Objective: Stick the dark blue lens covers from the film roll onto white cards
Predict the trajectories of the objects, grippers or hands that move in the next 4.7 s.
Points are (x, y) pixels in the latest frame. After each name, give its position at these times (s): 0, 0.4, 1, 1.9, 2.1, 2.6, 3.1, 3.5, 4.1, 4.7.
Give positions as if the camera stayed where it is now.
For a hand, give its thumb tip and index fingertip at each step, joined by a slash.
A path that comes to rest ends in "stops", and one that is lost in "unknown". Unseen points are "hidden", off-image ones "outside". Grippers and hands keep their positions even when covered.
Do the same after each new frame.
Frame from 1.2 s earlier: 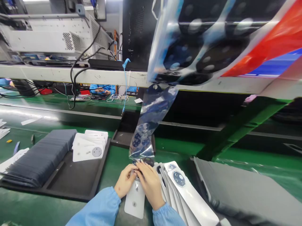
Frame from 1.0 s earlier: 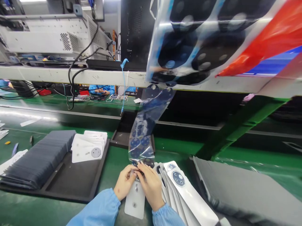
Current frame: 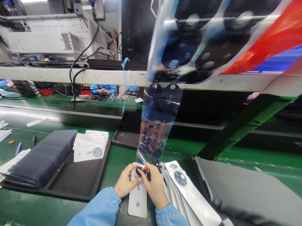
white card: (138, 195) (136, 186) (121, 169) (144, 189) (144, 190) (144, 190) (144, 190) (143, 191) (142, 192) (137, 191)
dark blue lens cover: (140, 171) (138, 176) (150, 171) (143, 174) (143, 173) (143, 174) (143, 173) (142, 173) (143, 176) (140, 173)
left hand: (140, 179)/(141, 167) (134, 176)/(135, 161) (114, 157)/(109, 151) (139, 172)/(137, 160) (139, 173)/(137, 160) (139, 173)/(138, 161) (139, 173)/(138, 161) (140, 174)/(138, 161) (145, 179)/(139, 162) (138, 169)/(134, 163)
right hand: (143, 169)/(142, 165) (140, 174)/(140, 176) (148, 172)/(147, 171) (144, 172)/(145, 173) (144, 171)/(145, 173) (144, 171)/(145, 173) (143, 171)/(145, 173) (143, 171)/(144, 173) (142, 171)/(143, 167) (139, 175)/(142, 163)

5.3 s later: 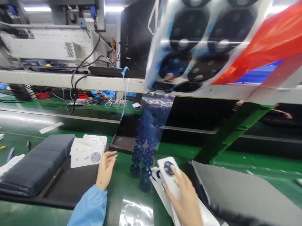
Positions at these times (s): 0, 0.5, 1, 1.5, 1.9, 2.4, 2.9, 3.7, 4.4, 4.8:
white card: (172, 183) (178, 194) (194, 207) stops
white card: (86, 157) (86, 157) (83, 154) (130, 189) (128, 181) (129, 173) (146, 197) (147, 199) stops
dark blue lens cover: (169, 168) (176, 184) (187, 193) stops
dark blue lens cover: (145, 185) (145, 185) (145, 185) (148, 183) (151, 182) (154, 180) (146, 181) stops
left hand: (112, 157)/(113, 154) (93, 161)/(89, 149) (88, 153)/(86, 153) (133, 170)/(134, 173) (131, 166)/(134, 168) (127, 168)/(127, 164) (141, 182)/(144, 178) (143, 184)/(146, 180) (143, 184)/(147, 183) (142, 183)/(146, 183)
right hand: (167, 185)/(171, 169) (173, 189)/(181, 179) (158, 187)/(164, 170) (141, 185)/(141, 173) (150, 183)/(141, 175) (154, 180)/(156, 173) (148, 180)/(149, 180) (149, 179)/(150, 183) stops

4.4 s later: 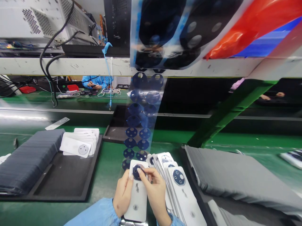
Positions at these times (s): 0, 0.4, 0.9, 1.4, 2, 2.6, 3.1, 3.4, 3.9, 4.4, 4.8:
white card: (137, 191) (137, 191) (136, 191) (135, 192) (137, 195) (131, 188) (135, 187) (155, 185) (178, 182) (180, 187) (180, 187)
white card: (75, 146) (75, 146) (75, 146) (75, 146) (75, 146) (75, 146) (75, 146) (75, 146) (73, 149) (86, 152) (123, 176)
dark blue lens cover: (139, 172) (139, 172) (139, 172) (137, 174) (139, 177) (131, 171) (134, 175) (153, 174) (175, 173) stops
left hand: (134, 174)/(139, 173) (133, 174)/(138, 173) (133, 174)/(139, 173) (133, 173)/(137, 177) (140, 182)/(138, 173) (128, 167)/(132, 163) (128, 175)/(140, 179) (96, 153)/(102, 145) (76, 157)/(81, 143) (85, 141)/(80, 131) (124, 159)/(128, 164)
right hand: (140, 170)/(142, 173) (140, 170)/(142, 173) (139, 170)/(142, 173) (138, 172)/(139, 174) (135, 172)/(139, 167) (135, 176)/(135, 163) unknown

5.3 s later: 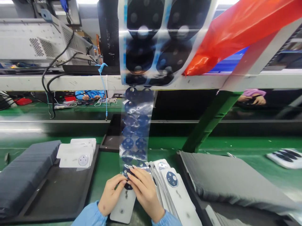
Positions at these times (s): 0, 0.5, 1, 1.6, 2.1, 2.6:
white card: (125, 200) (127, 194) (119, 185) (112, 193) (128, 195) (128, 195)
dark blue lens cover: (128, 185) (127, 185) (126, 186) (141, 175) (129, 180) (130, 180)
left hand: (126, 181)/(130, 182) (124, 177)/(129, 180) (119, 170)/(120, 168) (104, 173)/(96, 159) (124, 177)/(124, 168) (125, 180)/(125, 169)
right hand: (133, 180)/(128, 174) (135, 184)/(129, 181) (130, 182)/(135, 184) (144, 171)/(142, 170) (132, 177)/(135, 180) (132, 176)/(136, 180)

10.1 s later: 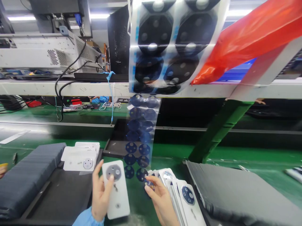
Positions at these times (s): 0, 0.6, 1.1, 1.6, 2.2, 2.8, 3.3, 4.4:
white card: (116, 189) (138, 207) (139, 209) stops
dark blue lens cover: (149, 186) (139, 190) stops
left hand: (110, 175)/(102, 163) (134, 191)/(132, 174) (135, 193)/(132, 174) stops
right hand: (146, 186)/(147, 178) (140, 187)/(144, 179) stops

